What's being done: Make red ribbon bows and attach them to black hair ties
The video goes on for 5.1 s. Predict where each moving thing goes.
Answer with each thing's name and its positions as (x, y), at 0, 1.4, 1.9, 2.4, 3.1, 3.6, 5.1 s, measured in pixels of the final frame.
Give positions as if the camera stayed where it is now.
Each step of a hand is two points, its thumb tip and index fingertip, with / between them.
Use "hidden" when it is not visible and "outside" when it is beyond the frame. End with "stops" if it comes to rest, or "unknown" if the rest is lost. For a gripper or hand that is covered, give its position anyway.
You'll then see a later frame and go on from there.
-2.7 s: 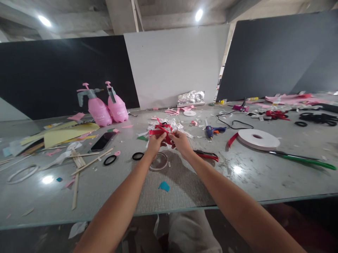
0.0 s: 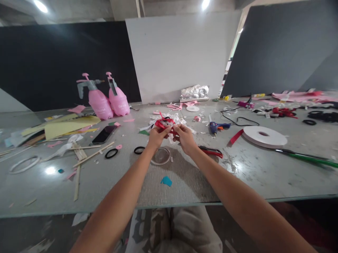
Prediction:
left hand: (171, 127)/(170, 127) (166, 123)/(165, 128) (166, 123)/(166, 128) (168, 124)/(166, 126) (169, 130)/(169, 129) (168, 129)/(168, 130) (164, 122)/(164, 128)

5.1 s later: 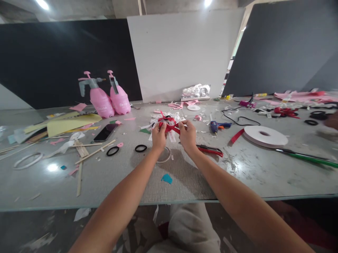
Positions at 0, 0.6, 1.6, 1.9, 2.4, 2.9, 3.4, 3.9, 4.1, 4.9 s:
left hand: (164, 121)/(164, 127) (166, 121)/(167, 125) (169, 124)/(167, 129) (168, 124)/(165, 128) (167, 123)/(167, 124) (173, 128)/(172, 128) (167, 122)/(169, 125) (165, 121)/(163, 128) (164, 121)/(163, 128) (171, 127)/(171, 130)
right hand: (180, 122)/(180, 126) (182, 120)/(182, 125) (171, 126)/(171, 129) (171, 127)/(173, 130) (176, 124)/(176, 128) (175, 126)/(175, 129) (176, 125)/(176, 128) (179, 122)/(179, 126) (180, 121)/(180, 126) (179, 120)/(180, 121)

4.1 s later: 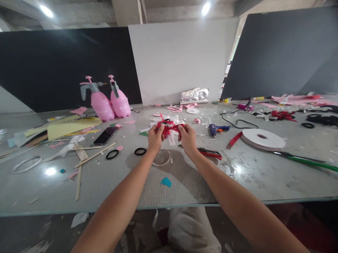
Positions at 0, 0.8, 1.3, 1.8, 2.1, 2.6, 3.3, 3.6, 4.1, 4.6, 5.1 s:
red ribbon strip: (170, 129) (169, 133) (167, 133) (161, 137) (160, 143) (165, 135) (167, 139) (173, 130) (171, 125) (169, 133) (169, 132)
left hand: (164, 125)/(162, 131) (171, 130)/(170, 134) (168, 128)/(166, 133) (154, 122)/(155, 128) (150, 120)/(151, 125) (162, 126)/(161, 123) (170, 131)/(167, 128) (171, 129)/(172, 127) (156, 119)/(159, 128) (154, 121)/(157, 130) (163, 126)/(165, 126)
right hand: (179, 124)/(180, 130) (178, 124)/(179, 125) (165, 138)/(169, 142) (167, 151)/(169, 151) (166, 150)/(168, 152) (173, 127)/(172, 135) (170, 128)/(170, 137) (178, 125)/(180, 135) (189, 118)/(185, 127) (176, 126)/(174, 128) (174, 127)/(174, 130)

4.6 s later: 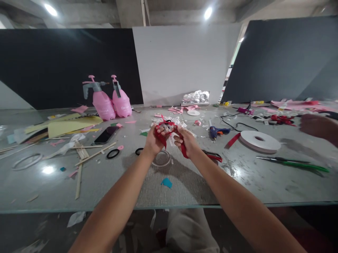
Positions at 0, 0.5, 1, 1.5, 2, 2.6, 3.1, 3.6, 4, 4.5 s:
red ribbon strip: (170, 134) (170, 133) (169, 130) (168, 135) (169, 133) (173, 133) (177, 142) (179, 140) (176, 147) (175, 135)
left hand: (156, 121)/(158, 131) (165, 127)/(166, 127) (166, 127)/(166, 128) (168, 128)/(168, 127) (169, 129)/(168, 128) (173, 135)/(170, 126) (176, 137)/(173, 129) (175, 135)/(170, 131) (174, 139)/(173, 133) (162, 129)/(165, 130)
right hand: (178, 127)/(175, 129) (176, 128)/(175, 131) (174, 130)/(175, 127) (175, 129)/(175, 131) (174, 131)/(171, 131) (174, 130)/(172, 132) (173, 135)/(175, 136) unknown

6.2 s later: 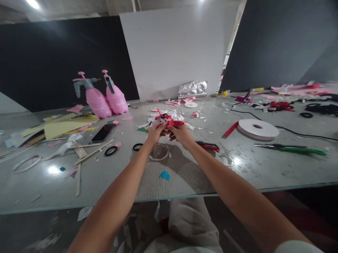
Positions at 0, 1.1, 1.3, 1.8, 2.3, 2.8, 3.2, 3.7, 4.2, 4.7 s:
left hand: (166, 123)/(167, 126) (164, 122)/(164, 127) (163, 121)/(163, 126) (171, 127)/(169, 129) (172, 130)/(171, 133) (167, 123)/(166, 126) (165, 122)/(163, 126) (162, 120)/(162, 124) (172, 125)/(169, 131) (174, 128)/(171, 130)
right hand: (166, 125)/(167, 129) (165, 126)/(168, 125) (164, 128)/(166, 125) (168, 124)/(170, 125) (171, 123)/(171, 122) (178, 118)/(178, 122) (171, 122)/(172, 125) (176, 120)/(176, 126) (172, 121)/(174, 127) (175, 120)/(176, 126)

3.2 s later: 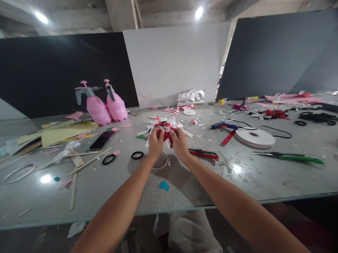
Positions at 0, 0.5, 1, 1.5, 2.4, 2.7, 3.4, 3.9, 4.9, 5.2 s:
left hand: (165, 130)/(163, 134) (162, 129)/(162, 132) (172, 133)/(169, 139) (174, 136)/(171, 138) (167, 131)/(168, 136) (164, 130)/(163, 138) (159, 127)/(159, 134) (170, 136)/(170, 137) (169, 134)/(167, 138) (165, 131)/(164, 135)
right hand: (171, 130)/(172, 133) (176, 128)/(176, 134) (172, 129)/(173, 135) (175, 129)/(176, 135) (172, 129)/(174, 135) (172, 129)/(174, 134) (176, 126)/(178, 133) (173, 128)/(175, 129) (170, 131)/(173, 137) (163, 138)/(167, 142)

